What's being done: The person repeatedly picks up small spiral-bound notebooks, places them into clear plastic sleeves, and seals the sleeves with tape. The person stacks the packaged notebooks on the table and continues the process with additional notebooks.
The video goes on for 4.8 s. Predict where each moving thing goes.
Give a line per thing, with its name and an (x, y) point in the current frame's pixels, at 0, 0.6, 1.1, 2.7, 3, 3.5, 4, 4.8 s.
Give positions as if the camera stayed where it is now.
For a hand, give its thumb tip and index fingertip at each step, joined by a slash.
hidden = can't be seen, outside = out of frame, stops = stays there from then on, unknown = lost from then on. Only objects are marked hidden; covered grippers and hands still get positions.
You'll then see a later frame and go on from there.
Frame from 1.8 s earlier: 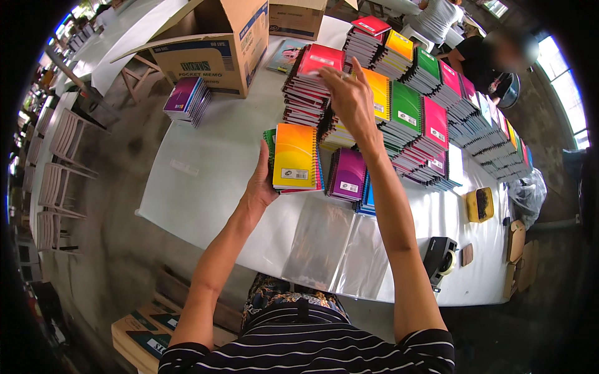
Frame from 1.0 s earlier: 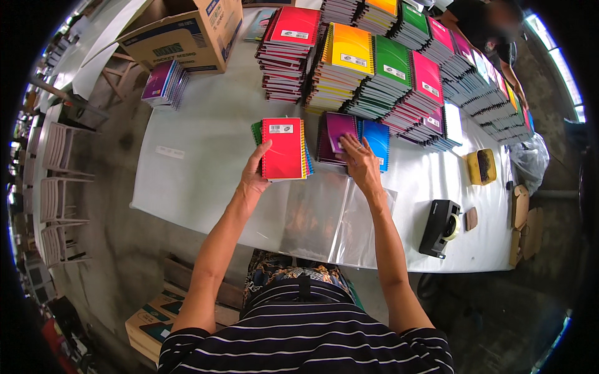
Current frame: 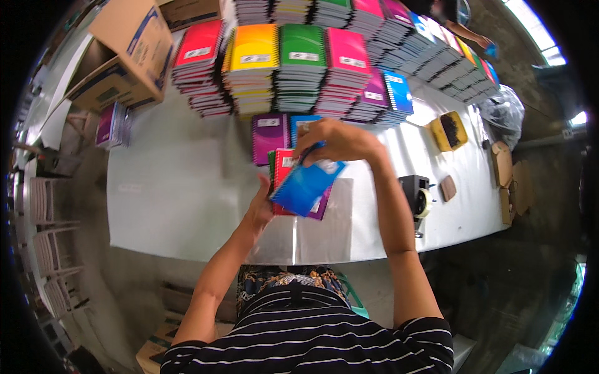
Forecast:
stack of assorted spiral notebooks: (296, 185) (325, 184) (338, 205) (296, 215) (297, 212) (298, 219) (299, 214) (300, 215)
red spiral notebook: (283, 168) (301, 180) (314, 196) hidden hidden hidden hidden hidden
purple spiral notebook: (319, 206) (351, 183) (366, 185) hidden hidden hidden hidden hidden
blue spiral notebook: (307, 183) (329, 177) (343, 175) hidden hidden hidden hidden hidden
blue spiral notebook: (398, 92) (415, 91) (348, 213) (297, 219) stops
left hand: (262, 173)/(294, 172) (307, 189)/(312, 174) (325, 212)/(326, 189) (289, 213)/(285, 203) (288, 210)/(286, 209) (289, 217)/(287, 216) (286, 210)/(281, 209) (292, 222)/(282, 206)
right hand: (308, 164)/(296, 155) (430, 91)/(427, 87) (379, 202)/(367, 174) (299, 216)/(308, 205) (302, 212)/(311, 210) (307, 219)/(313, 213) (322, 217)/(330, 210) (353, 228)/(358, 226)

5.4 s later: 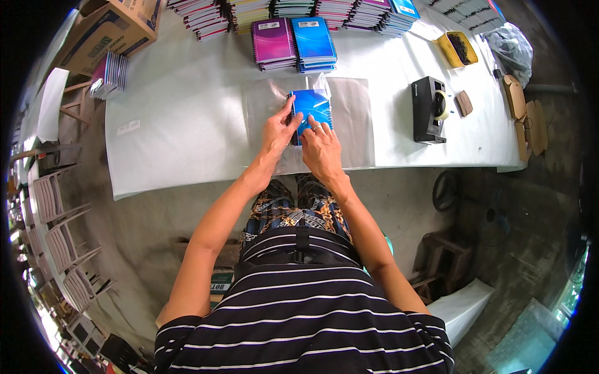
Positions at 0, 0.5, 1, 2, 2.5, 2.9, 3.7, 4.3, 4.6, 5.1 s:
clear plastic wrapping sheet: (304, 126) (299, 125) (303, 121) (295, 125) (293, 126) (309, 122) (301, 118) (312, 111) (315, 111) (318, 110)
left hand: (306, 119)/(293, 97) (308, 124)/(289, 95) (304, 128)/(285, 109) (264, 143)/(254, 125) (254, 164)/(246, 134) (283, 164)/(290, 132) (276, 115)/(276, 85) (301, 112)/(318, 113) (302, 111)/(318, 110) (307, 113)/(322, 110)
right hand: (305, 139)/(307, 133) (333, 102)/(322, 88) (338, 91)/(333, 82) (332, 137)/(311, 133) (328, 138)/(312, 131) (308, 138)/(303, 136) (298, 131)/(305, 131) (319, 130)/(315, 122) (331, 136)/(310, 122) (340, 140)/(313, 136)

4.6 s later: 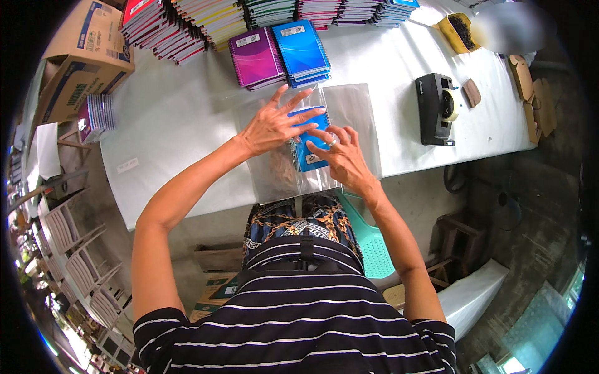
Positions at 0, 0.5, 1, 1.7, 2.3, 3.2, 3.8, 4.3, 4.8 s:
blue spiral notebook: (313, 138) (315, 138) (312, 137) (306, 139) (306, 138) (312, 136) (318, 160) hidden hidden
left hand: (299, 132)/(316, 130) (305, 132)/(320, 128) (302, 133)/(323, 85) (297, 114)/(340, 88) (295, 128)/(333, 83) (305, 126)/(332, 82) (297, 157)/(279, 124) (295, 165)/(282, 135) (297, 169)/(290, 137)
right hand: (333, 155)/(309, 144) (343, 157)/(314, 157) (336, 158)/(314, 152) (450, 133)/(446, 134) (439, 154)/(442, 152) (313, 141)/(335, 129) (318, 163)/(338, 118) (326, 167)/(337, 131) (324, 172)/(330, 136)

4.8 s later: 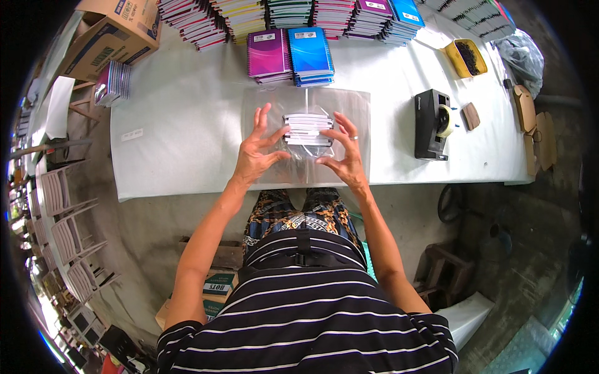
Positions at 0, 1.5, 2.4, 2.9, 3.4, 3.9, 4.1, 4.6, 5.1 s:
left hand: (289, 160)/(287, 127) (291, 159)/(297, 135) (300, 153)/(305, 137) (305, 135)/(309, 106) (297, 133)/(310, 121) (285, 151)/(303, 124) (286, 149)/(306, 124) (281, 147)/(304, 123) (291, 146)/(310, 123)
right hand: (315, 166)/(324, 133) (315, 164)/(322, 134) (312, 152)/(314, 137) (316, 134)/(321, 125) (320, 130)/(312, 123) (388, 133)/(383, 124) (445, 149)/(446, 151) (439, 168)/(438, 166) (322, 144)/(319, 150)

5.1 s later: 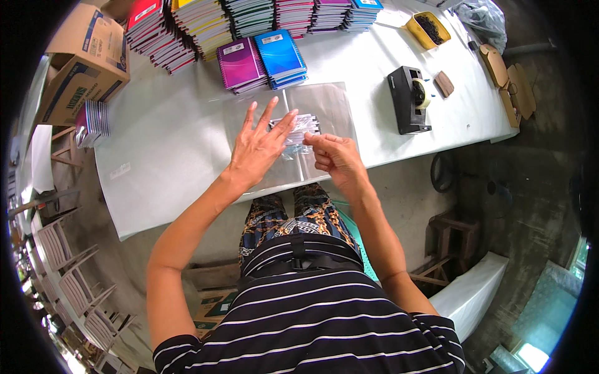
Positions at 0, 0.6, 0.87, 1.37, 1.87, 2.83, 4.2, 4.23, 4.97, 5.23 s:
left hand: (280, 147)/(294, 120) (282, 147)/(293, 120) (283, 147)/(293, 120) (298, 145)/(320, 109) (268, 155)/(244, 110) (269, 158)/(266, 133) (292, 144)/(290, 123) (288, 146)/(283, 124) (282, 150)/(281, 129) (283, 152)/(281, 131)
right hand: (310, 137)/(308, 144) (297, 141)/(300, 153) (294, 140)/(298, 154) (276, 170)/(281, 176) (302, 130)/(305, 107) (296, 149)/(296, 143) (320, 138)/(320, 123) (318, 140)/(316, 124) (304, 144)/(300, 129) (304, 145)/(301, 131)

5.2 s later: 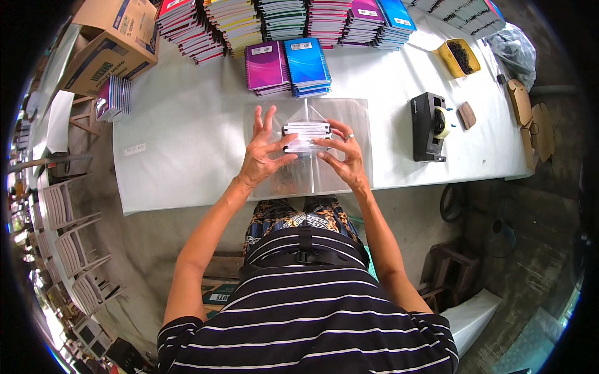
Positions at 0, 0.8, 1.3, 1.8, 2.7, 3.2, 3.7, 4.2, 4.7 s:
stack of assorted spiral notebooks: (306, 137) (306, 132) (308, 136) (310, 133) (310, 134) (311, 133) (315, 137) (304, 165) (149, 105)
clear plastic wrapping sheet: (306, 137) (306, 130) (308, 132) (310, 133) (310, 134) (311, 133) (315, 137) (304, 165) (149, 105)
left hand: (296, 157)/(297, 136) (302, 133)/(309, 106) (298, 132)/(306, 127) (290, 150)/(313, 124) (283, 147)/(310, 124) (293, 148)/(313, 125) (314, 140)/(321, 112) (293, 173)/(303, 149) (116, 151)/(117, 147)
right hand: (317, 154)/(317, 140) (315, 134)/(324, 123) (317, 134)/(316, 126) (336, 146)/(309, 138) (436, 165)/(435, 165) (312, 142)/(309, 152) (310, 152)/(312, 159) (316, 153)/(313, 153) (147, 100)/(167, 87)

